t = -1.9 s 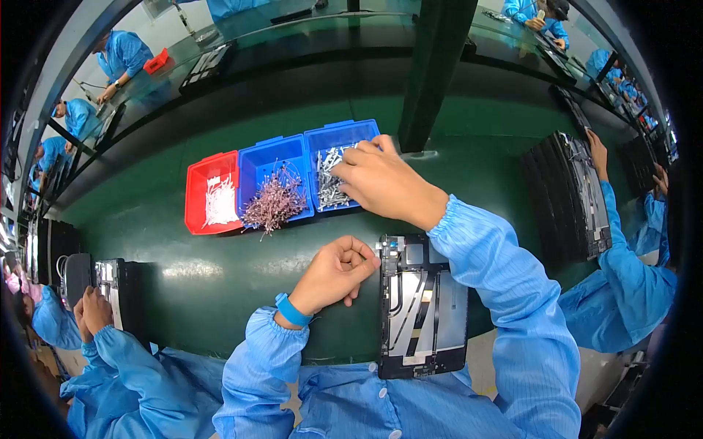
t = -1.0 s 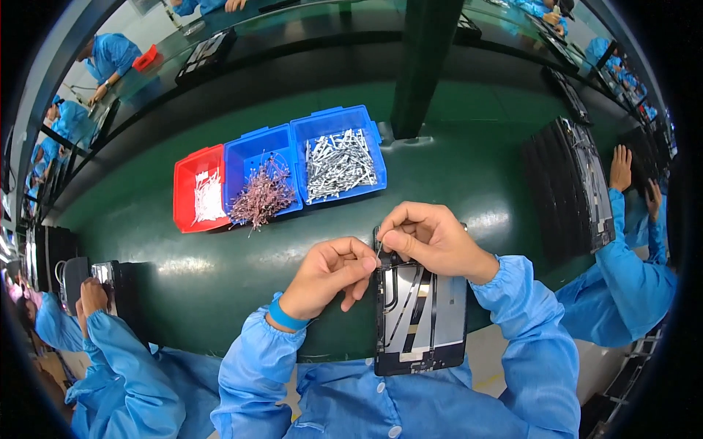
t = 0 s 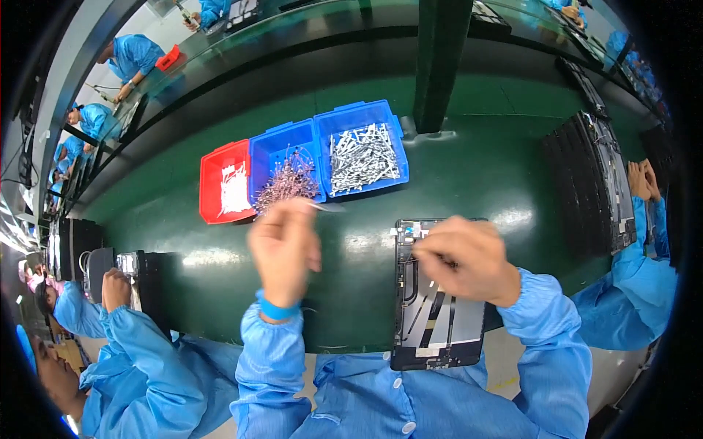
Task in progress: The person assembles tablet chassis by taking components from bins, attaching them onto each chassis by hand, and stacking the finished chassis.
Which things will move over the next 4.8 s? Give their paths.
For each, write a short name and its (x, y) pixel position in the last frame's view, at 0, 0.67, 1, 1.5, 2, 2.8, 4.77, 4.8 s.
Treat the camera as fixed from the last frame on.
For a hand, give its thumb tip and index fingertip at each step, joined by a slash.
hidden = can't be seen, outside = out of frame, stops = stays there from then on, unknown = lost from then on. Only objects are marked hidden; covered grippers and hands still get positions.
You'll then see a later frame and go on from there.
black tablet chassis: (439, 296) (443, 297) (451, 289) (428, 198) (418, 194) (430, 199) (558, 198) (581, 195)
small silver strip: (422, 246) (457, 261) (494, 242) (488, 257) (469, 271) (468, 272) hidden hidden
left hand: (304, 202)/(312, 207) (411, 311)/(401, 280) (453, 291)/(458, 275) (432, 238)/(423, 196) (432, 236)/(414, 206) (433, 232)/(419, 186) (445, 276)/(439, 234) (442, 271)/(433, 232)
right hand: (418, 260)/(422, 253) (464, 260)/(467, 262) (501, 243)/(501, 241) (495, 258)/(496, 260) (474, 272)/(478, 268) (470, 274)/(482, 276) (600, 233)/(598, 212) (620, 223)/(619, 205)

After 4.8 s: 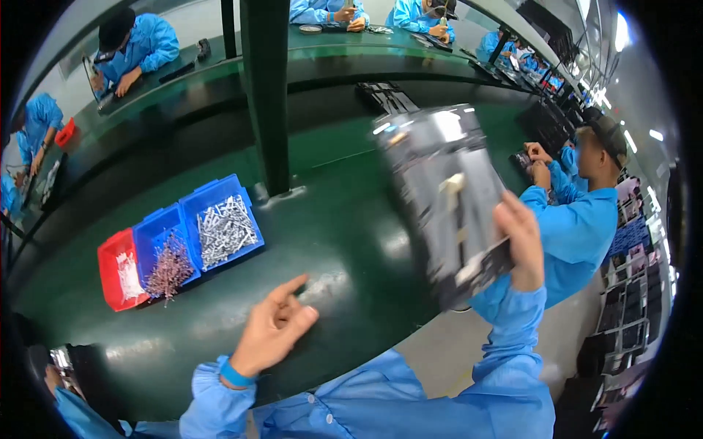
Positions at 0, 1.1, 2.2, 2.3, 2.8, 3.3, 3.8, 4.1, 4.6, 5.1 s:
black tablet chassis: (448, 203) (473, 174) stops
black tablet chassis: (388, 99) (388, 99) (353, 123) (346, 138) (354, 275) (338, 294) (334, 314) (329, 325) stops
thin pink wire component: hidden hidden hidden hidden (157, 283) (202, 299) (320, 324) (291, 335) (281, 332) (287, 309)
left hand: (315, 312)/(304, 280) (277, 311)/(277, 300) (176, 289)/(171, 286) (173, 290)/(170, 287) (161, 288)/(158, 283) (206, 305)/(203, 299) (321, 332)/(318, 325) (291, 343)/(286, 333) (275, 338)/(271, 330) (278, 326)/(266, 305)
right hand: (494, 212)/(493, 196) (377, 177)/(384, 156) (366, 128)/(353, 143) (363, 147)/(348, 170) (377, 330)/(361, 364) (371, 293)/(366, 266) (329, 264)/(338, 238) (329, 263)/(337, 235) (294, 340)/(291, 330) (299, 312)/(296, 307)

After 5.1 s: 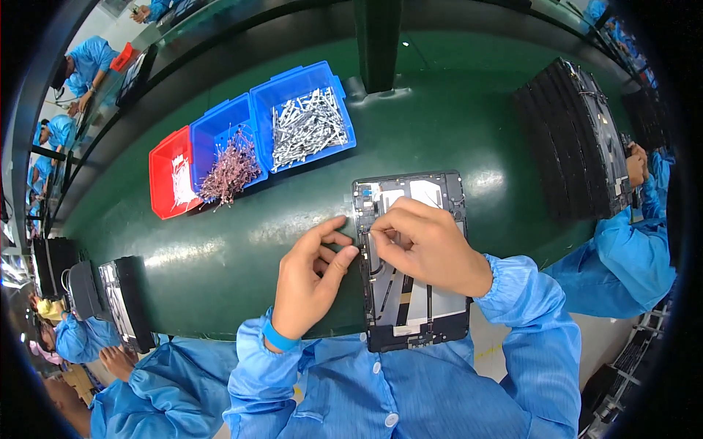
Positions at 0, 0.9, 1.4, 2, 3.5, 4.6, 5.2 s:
small silver strip: hidden hidden hidden hidden (333, 164) (424, 163) (431, 239)
left hand: (352, 251)/(342, 223) (352, 235)/(348, 237) (349, 236)/(344, 238) (349, 238)/(346, 236) (336, 199)/(334, 191) (184, 190)/(184, 181) (377, 308)/(354, 252)
right hand: (382, 239)/(380, 231) (376, 240)/(378, 236) (375, 241)/(378, 236) (377, 241)/(379, 236) (342, 152)/(345, 148) (425, 171)/(426, 165) (433, 235)/(438, 234)

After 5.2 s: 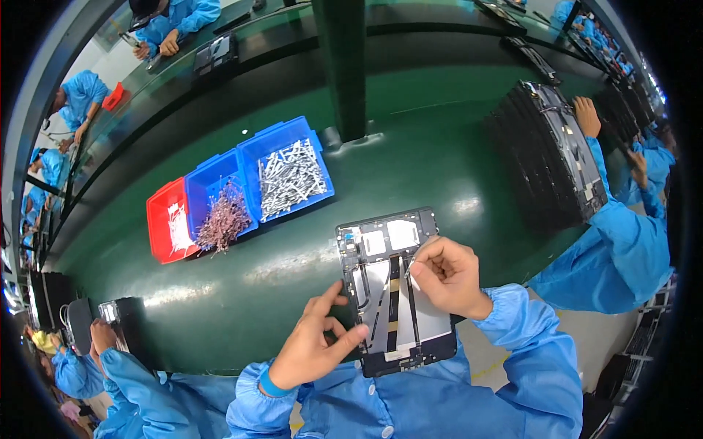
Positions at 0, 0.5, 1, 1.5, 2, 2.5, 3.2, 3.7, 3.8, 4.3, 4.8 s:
black tablet chassis: (397, 292) (389, 228) (348, 202) (350, 200) (354, 204) (354, 203) (365, 199) (429, 230) (496, 189) (580, 143) (579, 142)
small silver strip: (412, 270) (468, 238) (396, 270) (395, 269) (400, 272) (400, 269) (388, 253) hidden hidden hidden hidden
left hand: (368, 336)/(344, 288) (402, 271)/(400, 261) (375, 247)/(363, 225) (377, 248)/(366, 226) (375, 248)/(363, 221) (374, 248)/(364, 223) (376, 251)/(362, 211) (388, 290)/(390, 255) (397, 287)/(391, 253) (355, 280)/(355, 264) (334, 265)/(334, 259)
right hand: (413, 266)/(418, 265) (484, 225)/(486, 224) (398, 272)/(403, 265) (396, 272)/(402, 265) (402, 272)/(413, 272) (405, 254)/(409, 248) (428, 291)/(441, 230) (496, 246)/(487, 211) (561, 216)/(562, 189) (610, 149)/(601, 149) (620, 180)/(616, 167)

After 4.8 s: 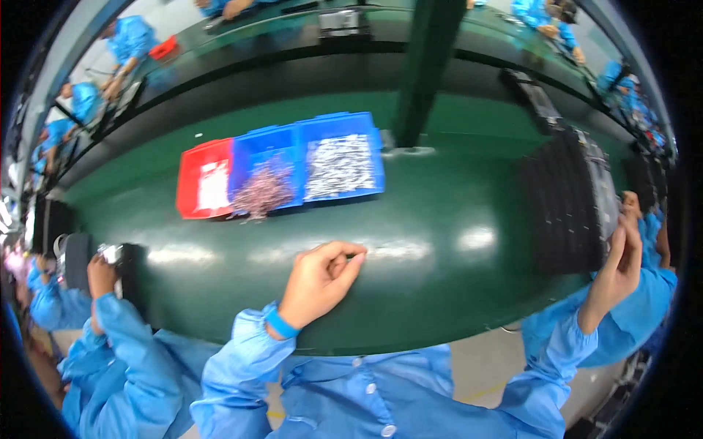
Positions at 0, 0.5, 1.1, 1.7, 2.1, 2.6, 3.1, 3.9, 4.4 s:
black tablet chassis: (534, 99) (534, 99) (534, 99) (534, 99) (534, 99) (489, 84) (471, 147) (437, 263) (420, 278)
thin pink wire component: hidden hidden hidden (258, 189) (357, 238) (384, 252) (376, 250) (425, 266) (403, 295)
left hand: (358, 260)/(359, 254) (274, 208)/(268, 196) (277, 206)/(274, 198) (254, 198)/(251, 193) (350, 240)/(348, 235) (378, 253)/(377, 249) (369, 254)/(370, 248) (421, 272)/(419, 266) (399, 297)/(396, 293)
right hand: (622, 232)/(621, 220) (423, 205)/(426, 212) (422, 202)/(424, 208) (426, 198)/(426, 204) (484, 124)/(502, 129) (497, 100)/(491, 107) (464, 206)/(456, 199) (470, 221)/(485, 202) (452, 238)/(470, 219)

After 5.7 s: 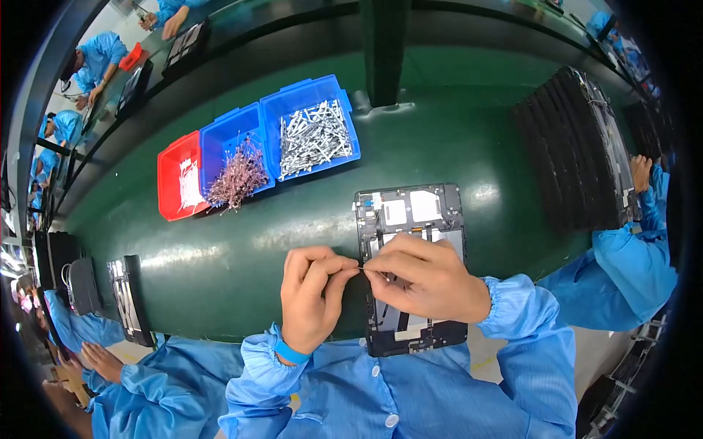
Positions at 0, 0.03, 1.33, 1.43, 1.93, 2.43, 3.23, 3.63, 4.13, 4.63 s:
small silver strip: hidden hidden hidden hidden hidden hidden hidden hidden (335, 178) (350, 226)
thin pink wire component: (361, 268) (361, 266) (361, 244) (360, 244) (360, 244) (362, 245) hidden hidden hidden hidden
left hand: (348, 270)/(346, 264) (348, 269)/(347, 263) (354, 247)/(349, 246) (352, 247)/(347, 246) (354, 246)/(348, 247) (353, 248)/(347, 246) (371, 243)/(359, 238) (373, 235)/(356, 239) (341, 208)/(338, 208) (336, 214)/(349, 219)
right hand: (376, 276)/(372, 267) (376, 275)/(372, 266) (377, 252)/(379, 247) (376, 252)/(378, 246) (375, 254)/(378, 248) (381, 252)/(383, 246) (389, 175)/(391, 173) (333, 151)/(341, 147) (353, 191)/(355, 183) (360, 233)/(360, 229)

